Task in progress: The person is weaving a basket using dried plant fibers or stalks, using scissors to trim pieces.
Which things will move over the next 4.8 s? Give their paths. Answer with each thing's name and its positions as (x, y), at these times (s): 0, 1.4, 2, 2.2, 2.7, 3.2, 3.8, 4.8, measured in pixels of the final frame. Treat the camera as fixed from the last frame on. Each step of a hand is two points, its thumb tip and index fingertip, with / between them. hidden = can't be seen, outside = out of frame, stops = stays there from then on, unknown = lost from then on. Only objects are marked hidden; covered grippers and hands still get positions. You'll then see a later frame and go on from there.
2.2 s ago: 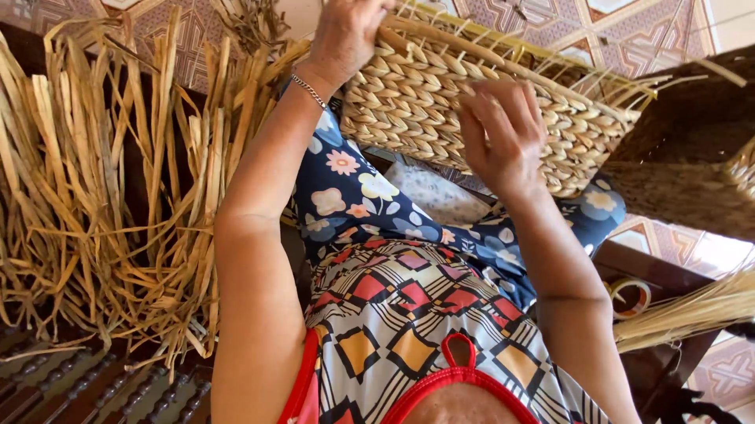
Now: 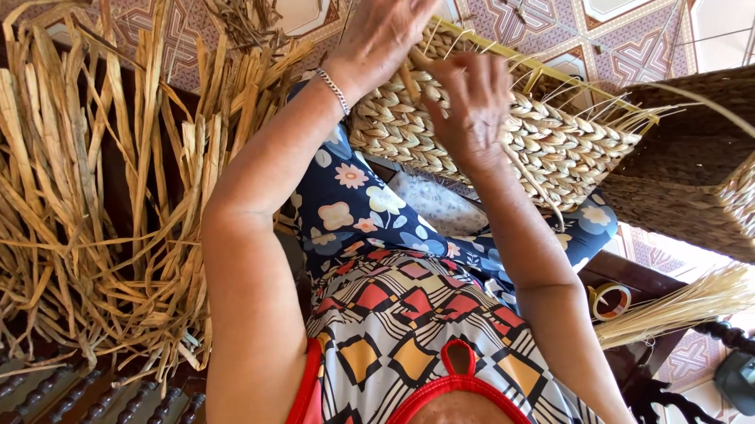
partly woven rectangular basket: (495, 130) (502, 128) (487, 152) (479, 146) (467, 129) (472, 143) (487, 138) (507, 140)
dried stalk with a thin curved tip: (517, 163) (446, 119) (453, 174) (456, 158) (446, 166) (430, 163) (444, 156) (582, 189)
flat dried stalk with a pale end: hidden hidden hidden hidden (258, 89) (393, 105) (579, 141) (551, 139)
right hand: (435, 66)/(448, 62) (445, 48)/(459, 62) (439, 67)/(437, 61) (446, 61)/(442, 63) (436, 64)/(427, 58) (474, 68)/(456, 68) (514, 83)/(509, 85) (468, 104)/(471, 107)

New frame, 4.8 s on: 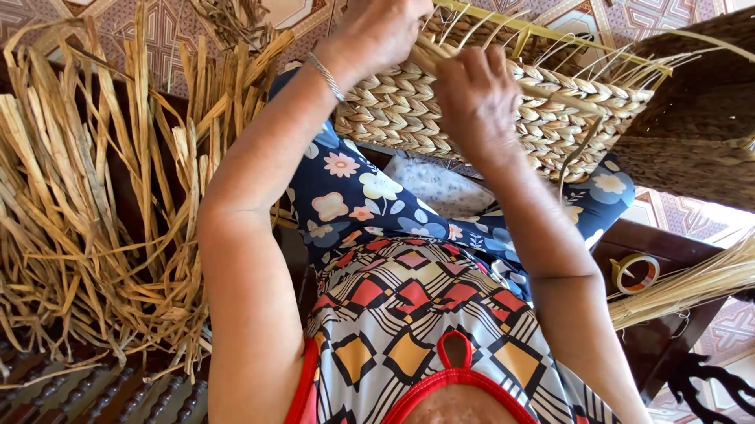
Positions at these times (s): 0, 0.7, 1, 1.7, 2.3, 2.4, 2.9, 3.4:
dried stalk with a thin curved tip: (580, 144) (576, 117) (565, 137) (569, 117) (516, 148) (500, 163) (462, 56) (477, 85)
flat dried stalk with a pale end: (543, 93) (555, 130) (561, 93) (517, 93) (480, 93) (471, 81) (463, 83) (551, 75)
left hand: (417, 11)/(421, 18) (430, 34)/(427, 24) (426, 28)/(413, 27) unknown
right hand: (447, 65)/(451, 68) (460, 24)/(481, 29) (447, 33)/(477, 43) (465, 88)/(485, 79) (496, 36)/(500, 45) (488, 37)/(496, 48) (475, 53)/(496, 64) (494, 101)/(517, 92)

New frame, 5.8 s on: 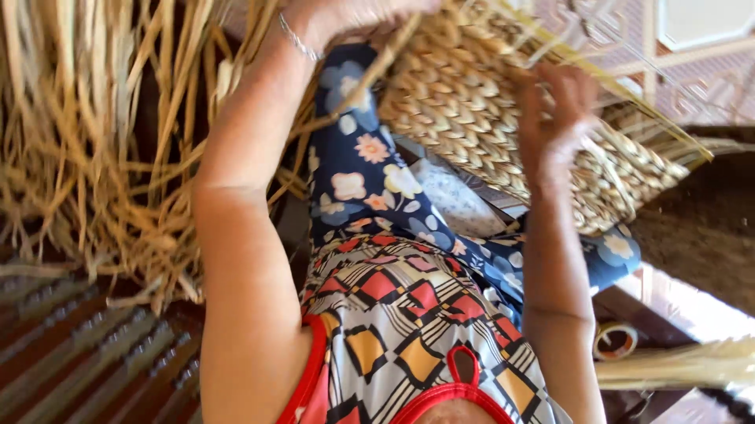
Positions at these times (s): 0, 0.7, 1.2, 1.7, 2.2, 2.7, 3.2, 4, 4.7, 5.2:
partly woven rectangular basket: (531, 124) (542, 130) (554, 127) (547, 131) (546, 131) (545, 131) (550, 134) (536, 134) (523, 125) (547, 134)
flat dried stalk with a pale end: (604, 165) (590, 138) (622, 173) (608, 161) (618, 186) (627, 207) (615, 189) (545, 127) (556, 136) (568, 143)
long tan dried stalk: (377, 71) (620, 129) (663, 143) (651, 150) (600, 126) (558, 105) (543, 87) (554, 106) (706, 197) (566, 96)
left hand: (444, 8)/(445, 21) (528, 59)/(521, 51) (516, 74)/(510, 70) (520, 67)/(523, 62) unknown
right hand: (530, 81)/(536, 68) outside (554, 77)/(568, 90) (544, 74)/(568, 65) (620, 166)/(626, 158) (565, 120)/(577, 130) (608, 85)/(597, 87) (561, 113)/(577, 126) (617, 154)/(628, 158) (604, 96)/(608, 96)

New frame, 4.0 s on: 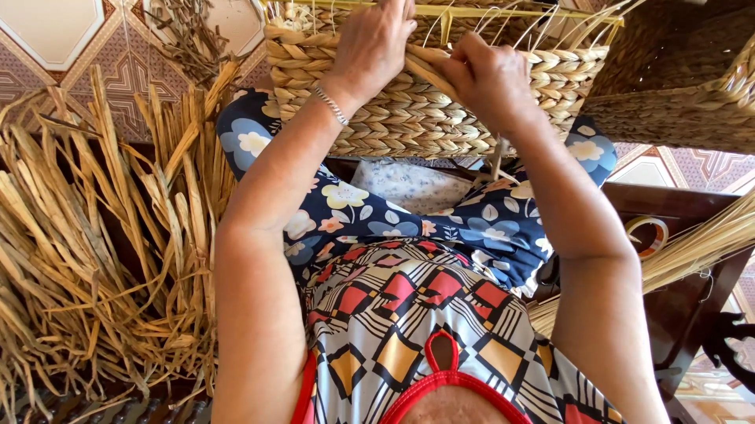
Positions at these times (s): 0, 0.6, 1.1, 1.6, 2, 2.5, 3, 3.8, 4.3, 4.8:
flat dried stalk with a pale end: (434, 78) (455, 78) (461, 82) (442, 69) (433, 63) (490, 50) (524, 54) (537, 68) (529, 88) (523, 91)
long tan dried stalk: (431, 54) (604, 69) (428, 43) (433, 42) (437, 45) (470, 84) (518, 106) (665, 51) (672, 67) (668, 73)
left hand: (418, 19)/outside (423, 28)/(412, 31) (422, 77)/(421, 58) (408, 47)/(405, 48) (415, 25)/(416, 21) (428, 19)/(416, 12) (427, 23)/(410, 33) (415, 30)/outside unknown
right hand: (437, 59)/(460, 62) (504, 70)/(515, 70) (456, 26)/(459, 24) (434, 42)/(454, 35) (434, 47)/(462, 45) (502, 111)/(517, 111) (548, 134)/(567, 121) (438, 54)/(434, 47) (436, 60)/(430, 42) (430, 72)/(433, 48)

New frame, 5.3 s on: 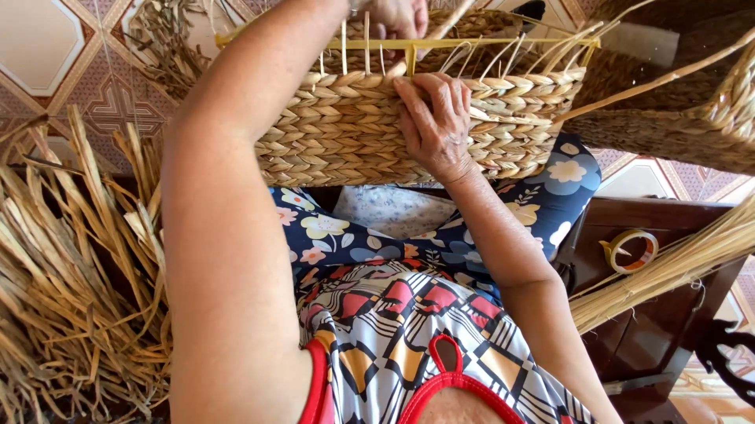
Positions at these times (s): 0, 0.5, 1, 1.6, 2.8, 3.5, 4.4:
partly woven rectangular basket: (407, 112) (415, 106) (415, 103) (414, 96) (404, 98) stops
long tan dried stalk: (637, 88) (657, 86) (653, 80) (641, 84) (632, 94) (620, 96) (618, 83)
right hand: (401, 105)/(399, 77) (450, 64)/(455, 53) (457, 51)/(460, 56) (455, 80)/(470, 84) (490, 85)/(501, 67) (454, 66)/(463, 61) (446, 62)/(473, 73)

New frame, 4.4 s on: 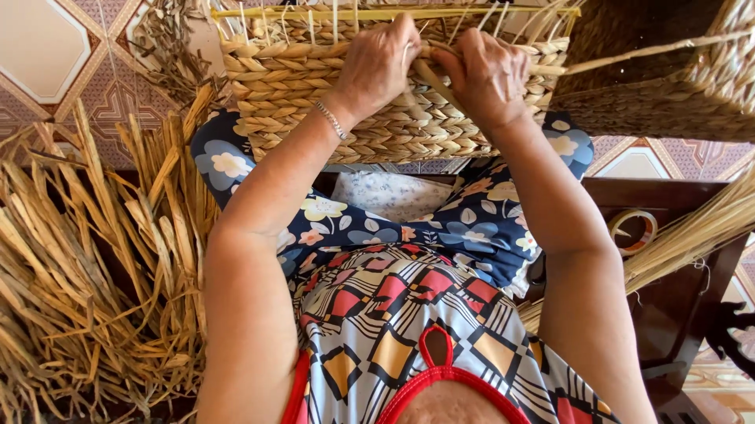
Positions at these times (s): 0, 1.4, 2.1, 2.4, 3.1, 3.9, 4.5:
long tan dried stalk: (613, 59) (562, 92) (473, 95) (477, 94) (405, 143) hidden hidden
long golden dried stalk: hidden (191, 166) (507, 98) (572, 76) (602, 66) (632, 59) (599, 34)
left hand: (422, 37)/(412, 38) (191, 121)/(188, 131) (417, 38)/(408, 33) (424, 32)/(410, 26) (414, 57)/(408, 51) (421, 19)/(433, 32) (444, 35)/(450, 29)
right hand: (435, 49)/(463, 58) (452, 52)/(439, 47) (580, 24)/(551, 12) (528, 37)/(524, 30) (427, 46)/(442, 48) (486, 51)/(507, 53) (487, 35)/(497, 38)

